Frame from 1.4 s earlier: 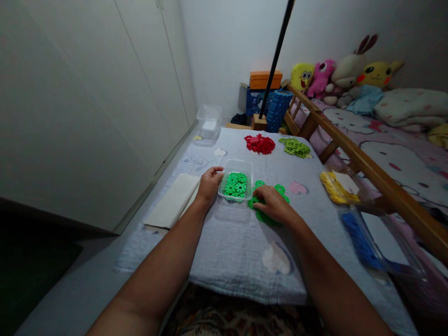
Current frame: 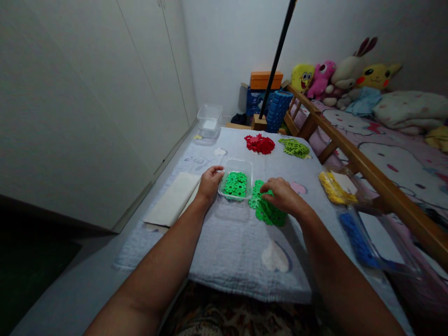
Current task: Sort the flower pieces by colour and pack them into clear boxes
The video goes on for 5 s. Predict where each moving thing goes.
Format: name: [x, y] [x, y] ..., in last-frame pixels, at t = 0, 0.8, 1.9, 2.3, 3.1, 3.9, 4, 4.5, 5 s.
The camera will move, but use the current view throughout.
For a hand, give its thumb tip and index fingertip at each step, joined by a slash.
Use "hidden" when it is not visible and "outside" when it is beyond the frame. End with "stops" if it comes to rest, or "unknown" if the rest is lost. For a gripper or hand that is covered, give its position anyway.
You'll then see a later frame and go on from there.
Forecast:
green flower piece: hidden hidden [256, 201] [256, 199] [235, 170] hidden hidden hidden hidden
green flower piece: hidden hidden hidden hidden hidden [259, 185] [259, 185] [261, 182] [241, 171]
right hand: [263, 195]/[259, 194] [261, 199]/[260, 198] [259, 183]/[256, 182] [260, 200]/[256, 197] [239, 167]/[236, 166] [261, 186]/[261, 182] [261, 186]/[261, 183] [264, 181]/[269, 182] [245, 168]/[242, 169]

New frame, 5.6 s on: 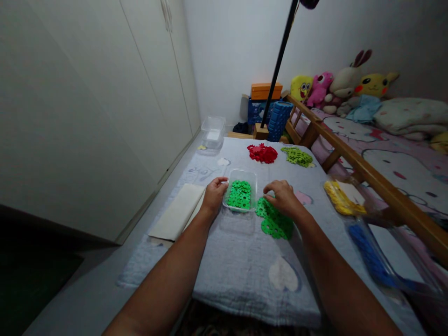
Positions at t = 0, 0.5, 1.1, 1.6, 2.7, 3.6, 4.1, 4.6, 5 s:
green flower piece: [260, 211] [261, 209] [243, 189] hidden hidden hidden hidden hidden hidden
green flower piece: [284, 199] [284, 199] [284, 199] [284, 199] [284, 199] [283, 199] [285, 190] [237, 188] hidden
right hand: [265, 196]/[263, 194] [266, 209]/[265, 207] [247, 185]/[243, 190] [266, 197]/[262, 193] [240, 183]/[237, 183] [283, 200]/[282, 198] [283, 186]/[288, 189] [239, 188]/[234, 187] [259, 182]/[255, 181]

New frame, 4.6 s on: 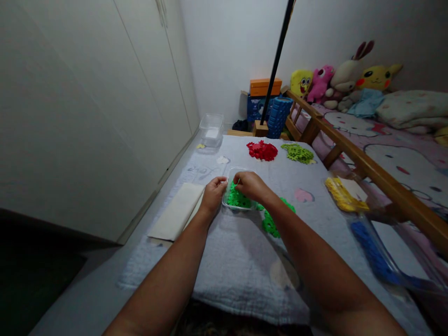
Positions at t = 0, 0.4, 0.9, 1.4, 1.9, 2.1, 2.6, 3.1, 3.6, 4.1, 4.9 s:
green flower piece: [260, 206] [260, 206] [260, 203] [263, 184] [239, 178] hidden hidden hidden hidden hidden hidden
green flower piece: hidden hidden hidden hidden hidden [266, 201] [267, 201] [265, 184] [244, 182] hidden hidden
right hand: [238, 187]/[233, 186] [258, 180]/[255, 179] [260, 206]/[257, 201] [265, 182]/[265, 183] [242, 175]/[240, 174] [251, 173]/[249, 172] [269, 202]/[268, 197] [269, 183]/[267, 184] [245, 177]/[243, 181] [275, 189]/[268, 176] [272, 187]/[275, 189]

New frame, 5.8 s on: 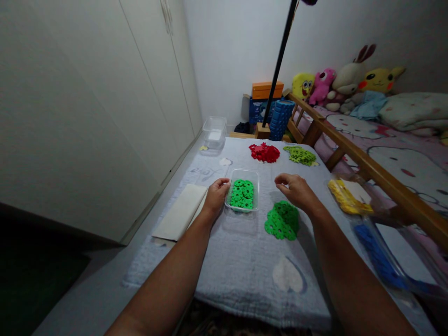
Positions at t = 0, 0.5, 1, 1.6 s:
green flower piece: [278, 206] [277, 207] [278, 204] [248, 193]
right hand: [276, 186]/[273, 185] [281, 207]/[277, 205] [281, 200]/[282, 202] [252, 192]/[247, 191]

